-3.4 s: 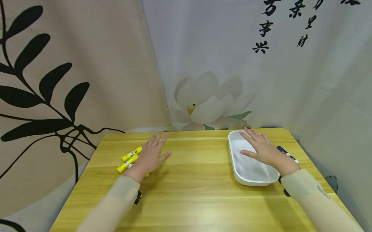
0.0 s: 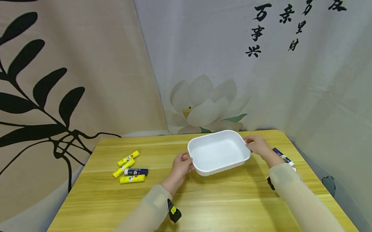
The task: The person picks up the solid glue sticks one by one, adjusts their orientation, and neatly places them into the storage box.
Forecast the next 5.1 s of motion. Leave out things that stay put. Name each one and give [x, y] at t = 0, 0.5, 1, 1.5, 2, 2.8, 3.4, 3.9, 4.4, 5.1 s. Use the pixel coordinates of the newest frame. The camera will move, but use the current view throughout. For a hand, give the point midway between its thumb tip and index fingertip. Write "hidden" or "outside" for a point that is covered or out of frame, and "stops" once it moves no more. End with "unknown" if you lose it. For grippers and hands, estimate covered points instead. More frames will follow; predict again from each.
white plastic storage box: [219, 153] [199, 155] [193, 155] stops
dark blue glue stick: [283, 157] [283, 157] [283, 157] [283, 157] [283, 157] [283, 157] [279, 154] [277, 147] [258, 141] [222, 148]
left hand: [187, 156] [167, 151] [162, 152] stops
right hand: [240, 142] [223, 150] [217, 150] [217, 149] [217, 149] [267, 145] [276, 153] [270, 144] [252, 138] [217, 142]

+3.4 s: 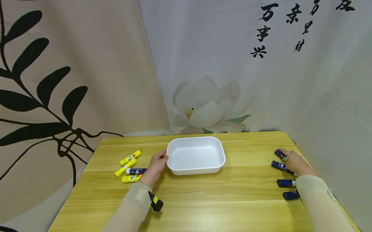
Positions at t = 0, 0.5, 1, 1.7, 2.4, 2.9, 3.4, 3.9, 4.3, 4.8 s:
dark blue glue stick: [284, 157] [281, 150] [262, 144] [225, 149] [182, 158] [176, 159] stops
right hand: [279, 155] [274, 146] [255, 140] [220, 143] [177, 153] [171, 156] [174, 153] [194, 149] [220, 150] [251, 152]

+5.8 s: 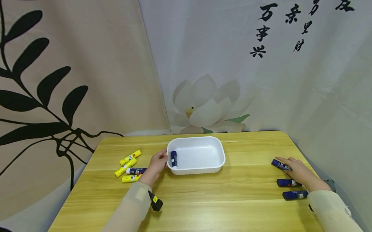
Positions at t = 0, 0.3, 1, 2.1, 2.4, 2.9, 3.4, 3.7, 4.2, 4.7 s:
dark blue glue stick: [284, 167] [280, 160] [258, 152] [227, 150] [210, 149] [191, 156] [181, 158] stops
right hand: [276, 164] [272, 157] [253, 147] [224, 144] [206, 144] [186, 151] [176, 155] [175, 157] [182, 153] [212, 151]

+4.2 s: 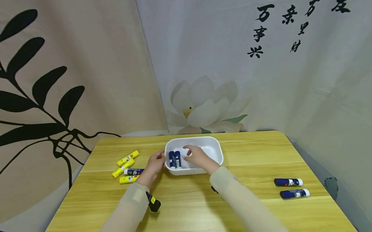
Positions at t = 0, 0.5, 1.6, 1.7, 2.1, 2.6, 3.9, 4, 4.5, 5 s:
dark blue glue stick: [288, 182] [288, 182] [287, 183] [287, 182] [279, 171] [260, 162] [210, 151] [203, 152] [188, 158] [182, 157]
right hand: [180, 153] [210, 151] [276, 180] [276, 180] [270, 167] [252, 156] [204, 144] [198, 145] [182, 152] [177, 150]

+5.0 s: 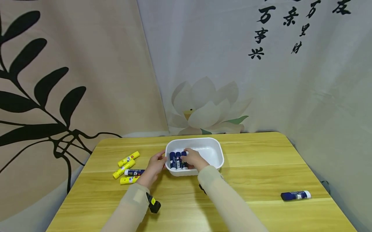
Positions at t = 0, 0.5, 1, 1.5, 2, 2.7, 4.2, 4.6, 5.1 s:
dark blue glue stick: [295, 195] [295, 195] [295, 195] [295, 195] [295, 195] [285, 184] [233, 151] [217, 148] [200, 150]
right hand: [179, 154] [184, 150] [205, 152] [242, 162] [276, 184] [273, 178] [228, 145] [212, 143] [195, 143]

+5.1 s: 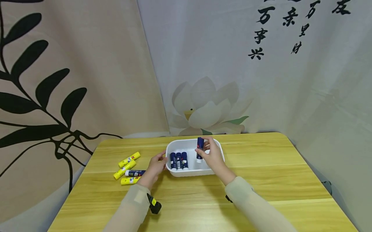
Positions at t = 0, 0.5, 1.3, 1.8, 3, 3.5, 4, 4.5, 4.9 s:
dark blue glue stick: [200, 150] [193, 157] [190, 161] stops
dark blue glue stick: [137, 173] [137, 173] [137, 173] [137, 173] [137, 173] [137, 173] [139, 172] [141, 161] [143, 155]
left hand: [164, 154] [163, 154] [164, 154] [164, 154] [160, 154] [138, 166] [140, 169] [142, 158] [144, 151]
right hand: [195, 144] [187, 149] [185, 153] [192, 147] [217, 150] stops

